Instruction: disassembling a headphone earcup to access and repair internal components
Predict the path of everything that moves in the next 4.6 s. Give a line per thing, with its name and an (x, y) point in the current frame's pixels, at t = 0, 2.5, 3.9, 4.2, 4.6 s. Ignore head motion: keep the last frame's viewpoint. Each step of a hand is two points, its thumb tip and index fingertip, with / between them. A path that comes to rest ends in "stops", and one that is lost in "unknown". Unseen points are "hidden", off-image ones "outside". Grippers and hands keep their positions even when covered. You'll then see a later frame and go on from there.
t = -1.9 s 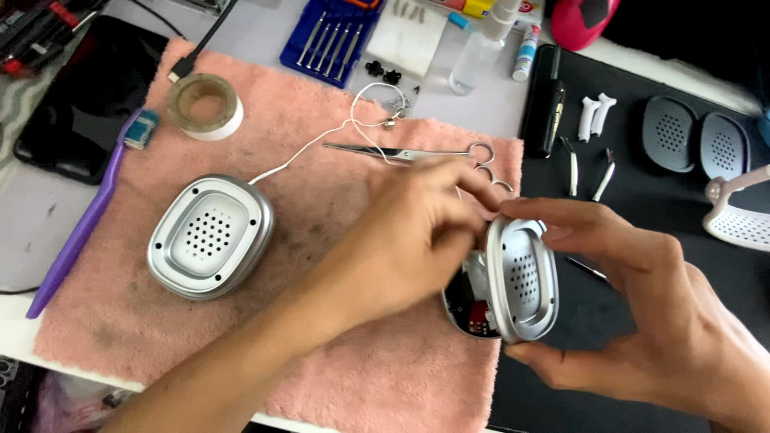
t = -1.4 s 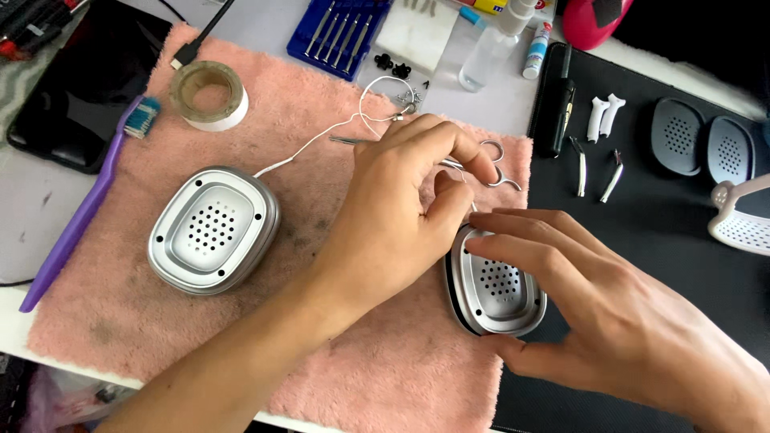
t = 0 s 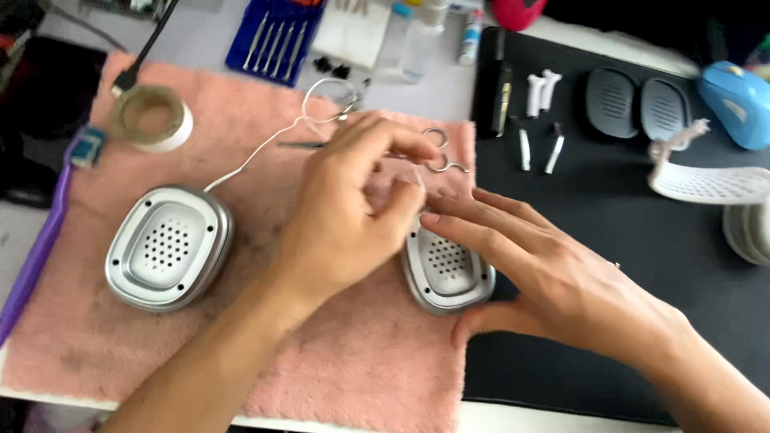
silver perforated earcup cover: (448, 259) (426, 271) stops
thin silver precision screwdriver: (557, 247) (557, 247) (593, 222) (499, 323) (460, 352)
left hand: (412, 181)/(433, 163) (402, 227)/(390, 203) (320, 72)/(316, 65) (315, 61)/(304, 71) (320, 75)/(328, 65)
right hand: (458, 339)/(430, 219) (604, 286)/(605, 269) (589, 237)/(556, 234) (479, 340)/(468, 288) (455, 317)/(438, 304)

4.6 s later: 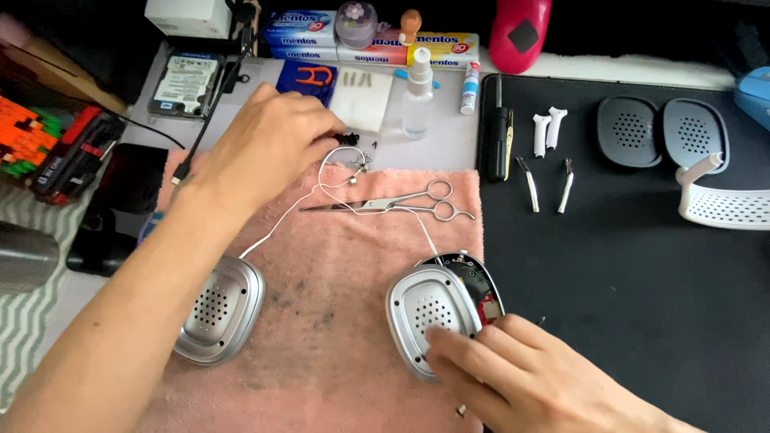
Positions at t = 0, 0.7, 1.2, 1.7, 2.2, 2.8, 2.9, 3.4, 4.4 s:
silver perforated earcup cover: (433, 319) (436, 345) stops
thin silver precision screwdriver: (464, 408) (508, 391) (540, 379) (563, 294) stops
small black plastic clip: (340, 138) (334, 138) (385, 219) (392, 255) (378, 251) hidden hidden hidden hidden
silver metal hinge rod: (532, 189) (532, 189) (532, 189) (532, 189) (534, 188) (486, 215) (468, 214) (442, 209) (434, 221)
left hand: (332, 146)/(339, 136) (329, 146)/(333, 136) (377, 234)/(391, 208) (380, 263)/(390, 257) (366, 260)/(378, 245) (374, 267)/(383, 258) (375, 266)/(382, 260) (391, 244)/(411, 237) (406, 216)/(409, 222)
right hand: (455, 373)/(441, 359) (481, 405)/(457, 388) (519, 368)/(503, 341) (548, 301)/(546, 283) (527, 195)/(527, 170) (504, 191)/(492, 196) (478, 186)/(469, 194) (434, 197)/(448, 171) (429, 206)/(439, 192)

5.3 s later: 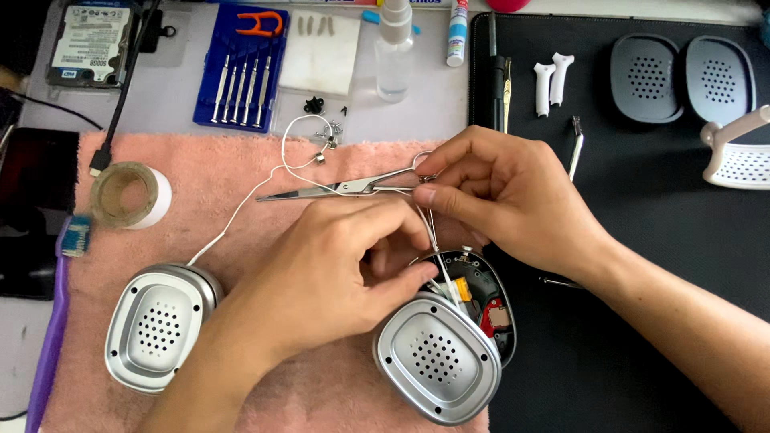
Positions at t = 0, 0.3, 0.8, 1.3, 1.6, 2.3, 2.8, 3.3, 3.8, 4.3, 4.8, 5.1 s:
silver metal hinge rod: (431, 219) (449, 204) (498, 224) (451, 212) (445, 215) (441, 218) (478, 214) (489, 250) (501, 264) (475, 212) (439, 221) (442, 221)
left hand: (430, 273)/(415, 260) (432, 267)/(423, 248) (431, 266)/(416, 231) (432, 265)/(393, 252) (434, 262)/(400, 258) (437, 261)/(403, 253) (436, 264)/(420, 248) (436, 262)/(415, 251) (436, 259)/(412, 238) (434, 260)/(404, 240) stops
right hand: (420, 195)/(421, 179) (430, 169)/(438, 159) (463, 210)/(472, 200) (443, 193)/(437, 183) (440, 199)/(429, 183) (435, 201)/(424, 187) (455, 181)/(436, 173) (429, 219)/(435, 232) (430, 240)/(433, 244) (457, 185)/(434, 148) (431, 198)/(422, 182) (433, 193)/(423, 177)

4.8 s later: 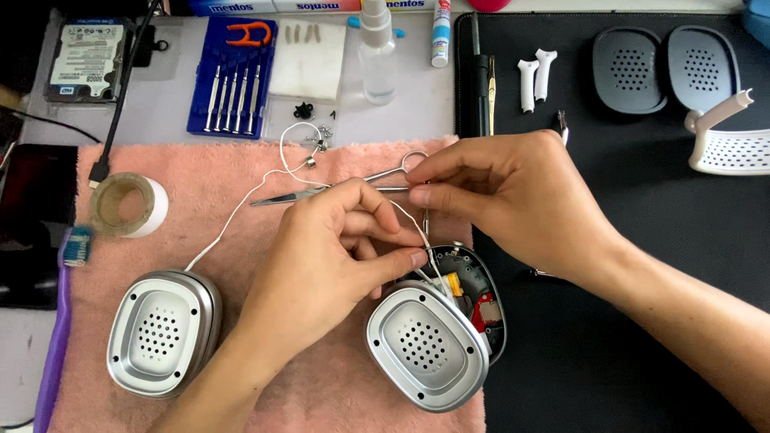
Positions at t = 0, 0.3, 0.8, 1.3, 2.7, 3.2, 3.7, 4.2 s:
silver metal hinge rod: (426, 216) (429, 217) (430, 221) (435, 226) (431, 224) (476, 216) (479, 216) (496, 216)
left hand: (423, 257)/(391, 236) (424, 257)/(390, 237) (428, 258)/(394, 239) (432, 263)/(416, 252) (435, 245)/(435, 233) (424, 240)/(424, 238) (431, 240)/(426, 243) (435, 239)/(430, 242)
right hand: (418, 195)/(409, 179) (419, 189)/(409, 175) (414, 199)/(411, 187) (422, 196)/(419, 189) (433, 203)/(429, 190) (457, 182)/(454, 171) (448, 201)/(449, 179) (463, 178)/(457, 163)

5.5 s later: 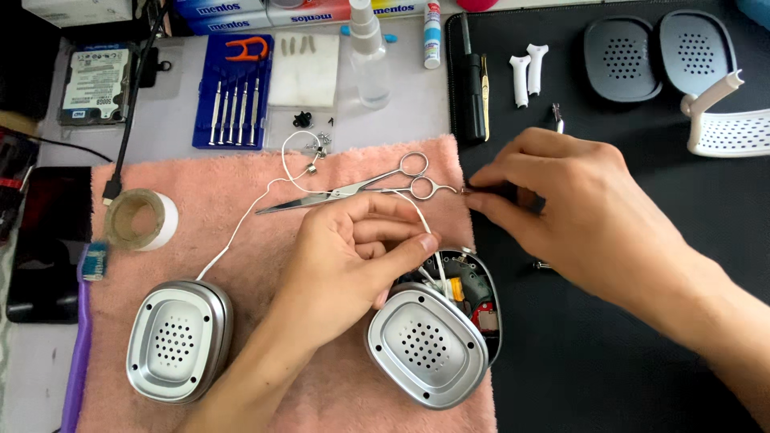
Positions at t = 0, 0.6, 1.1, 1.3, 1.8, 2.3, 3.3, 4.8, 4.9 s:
silver perforated earcup cover: (426, 345) (426, 345) (426, 345) (426, 345) (426, 345) (422, 355) (417, 393) (413, 397) (411, 396)
earcup shell with circuit board: (464, 297) (464, 297) (464, 297) (464, 297) (467, 303) (472, 317) (476, 334) (461, 366) (460, 365)
silver metal hinge rod: (472, 191) (468, 203) (445, 215) (444, 214) (442, 224) (456, 229) (489, 225) (410, 287) (409, 286)
thin white headphone cable: (291, 180) (293, 178) (290, 180) (290, 181) (295, 181) (307, 184) (345, 191) (324, 194) (323, 194)
left hand: (434, 240)/(422, 222) (441, 245)/(441, 232) (433, 256)/(432, 230) (434, 253)/(432, 231) (437, 257)/(436, 227) (443, 254)/(442, 229) (503, 378)/(410, 319) (489, 387)/(420, 345) (489, 388)/(416, 343)
right hand: (477, 201)/(472, 186) (470, 189)/(451, 159) (449, 209)/(445, 188) (446, 209)/(446, 188) (439, 218)/(435, 195) (450, 220)/(446, 199) (485, 291)/(458, 293) (441, 309)/(449, 331) (434, 310)/(444, 329)

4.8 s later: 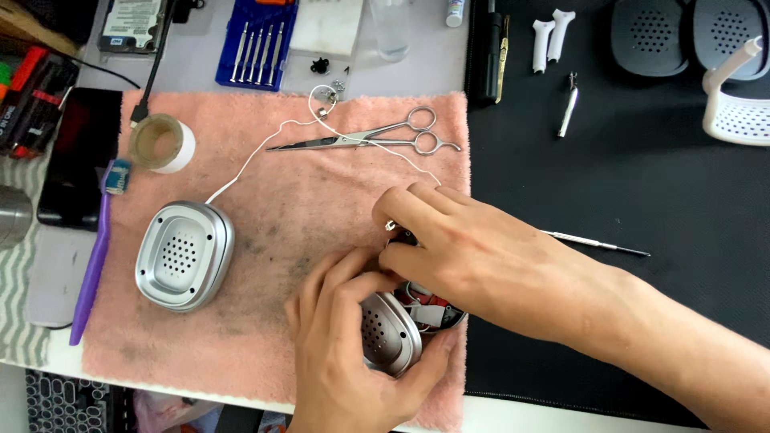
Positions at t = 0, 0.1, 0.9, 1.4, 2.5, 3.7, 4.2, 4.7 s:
silver perforated earcup cover: (383, 333) (381, 331) (382, 329) (382, 335) (364, 338) stops
earcup shell with circuit board: (427, 303) (427, 301) (424, 302) (432, 282) (428, 281) (427, 284) (425, 282) (420, 281)
silver metal hinge rod: (391, 226) (390, 225) (385, 227) (427, 171) (422, 184) (416, 193) (428, 181) (428, 174)
left hand: (453, 328)/(393, 279) (454, 330)/(389, 277) (458, 322)/(385, 273) (453, 331)/(393, 271) (381, 274)/(386, 192) (385, 282)/(405, 194) (381, 283)/(402, 188) (373, 280)/(401, 187)
right hand: (418, 252)/(421, 270) (412, 252)/(417, 268) (395, 253)/(430, 273) (406, 221)/(417, 223) (416, 227)/(423, 236) (413, 229)/(432, 242) (419, 233)/(430, 235) (404, 224)/(414, 223)

